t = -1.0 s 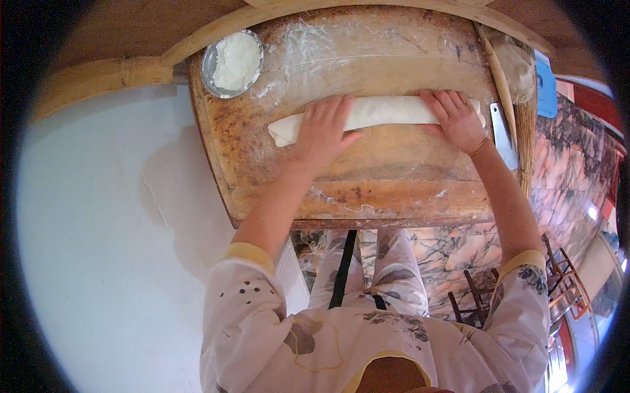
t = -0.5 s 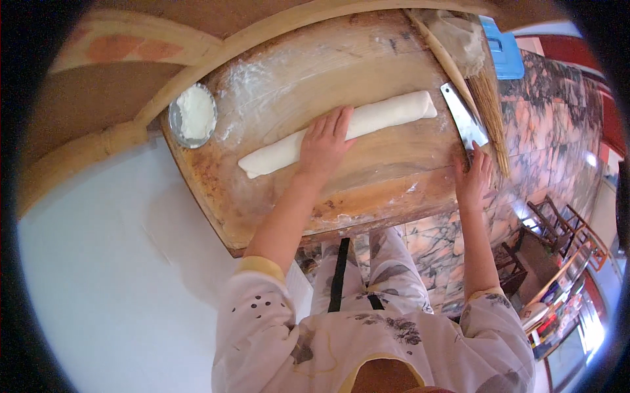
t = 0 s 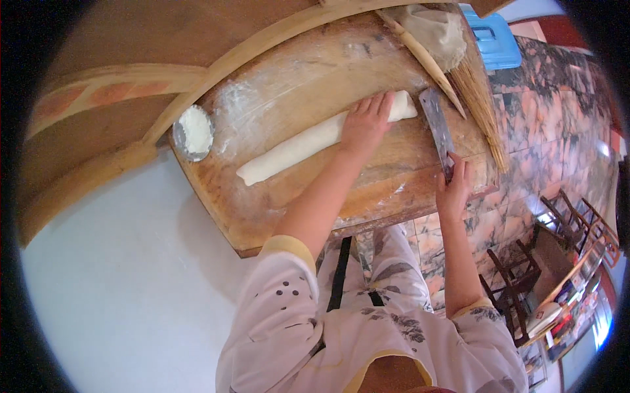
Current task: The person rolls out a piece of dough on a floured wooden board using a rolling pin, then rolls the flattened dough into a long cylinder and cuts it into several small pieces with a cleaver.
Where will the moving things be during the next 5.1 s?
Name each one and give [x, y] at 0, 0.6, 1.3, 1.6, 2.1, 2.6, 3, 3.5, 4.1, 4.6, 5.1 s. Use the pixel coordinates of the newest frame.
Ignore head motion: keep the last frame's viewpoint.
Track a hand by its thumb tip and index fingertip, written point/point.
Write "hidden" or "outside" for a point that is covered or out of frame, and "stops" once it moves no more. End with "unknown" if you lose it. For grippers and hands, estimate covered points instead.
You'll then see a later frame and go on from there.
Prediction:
steel cleaver: [438, 130] [461, 129] [268, 167] [267, 155] [272, 156] [282, 151] [287, 151] [294, 137] [314, 136] [316, 125] [331, 125]
rolled dough log: [327, 134] [307, 146] [278, 159] [278, 159] [278, 159] [278, 159] [278, 159] [278, 159] [278, 159] [367, 116] [399, 105]
tapered dough piece: hidden hidden hidden hidden [242, 166] [228, 172] stops
square dough piece: hidden hidden hidden hidden hidden hidden [280, 166] hidden hidden [259, 183] [259, 183]
left hand: [391, 123]/[390, 92] [291, 166]/[276, 143] [264, 186]/[249, 168] [266, 186]/[248, 166] [255, 175]/[238, 156] [269, 189]/[251, 167] [295, 175]/[280, 149] [289, 181]/[266, 156] [283, 150]/[258, 125] [322, 165]/[305, 133] [323, 174]/[302, 144]
right hand: [445, 175]/[452, 154] [460, 166]/[465, 162] [295, 197]/[298, 190] [290, 186]/[298, 184] [297, 191]/[302, 187] [307, 182]/[312, 178] [308, 188]/[313, 183] [321, 175]/[327, 169] [335, 175]/[344, 174] [343, 173]/[345, 161] [352, 164]/[360, 163]

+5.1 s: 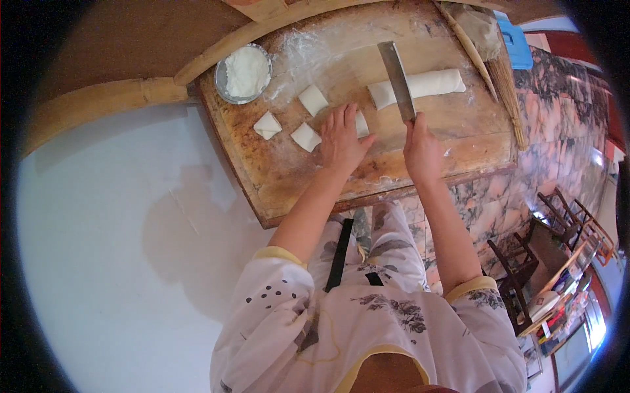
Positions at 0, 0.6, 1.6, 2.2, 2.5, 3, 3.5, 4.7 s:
steel cleaver: [398, 83] [396, 83] [429, 78] [426, 75] [441, 79] [445, 77] [489, 156] [489, 131]
rolled dough log: [418, 85] [418, 85] [418, 85] [418, 85] [418, 85] [418, 85] [431, 89] [423, 114]
square dough piece: hidden [371, 87] [357, 76] stops
left hand: [369, 136]/[353, 104] [374, 107]/[364, 76] [400, 129]/[393, 95] [420, 105]/[413, 71] [397, 85]/[389, 54] [420, 100]/[417, 69] [450, 102]/[453, 70] [463, 115]/[454, 110]
right hand: [408, 123]/[415, 123] [407, 124]/[412, 118] [435, 118]/[441, 119] [436, 114]/[441, 111] [446, 118]/[452, 120] [452, 111]/[457, 109] [479, 185]/[493, 175] [473, 124]/[472, 119]

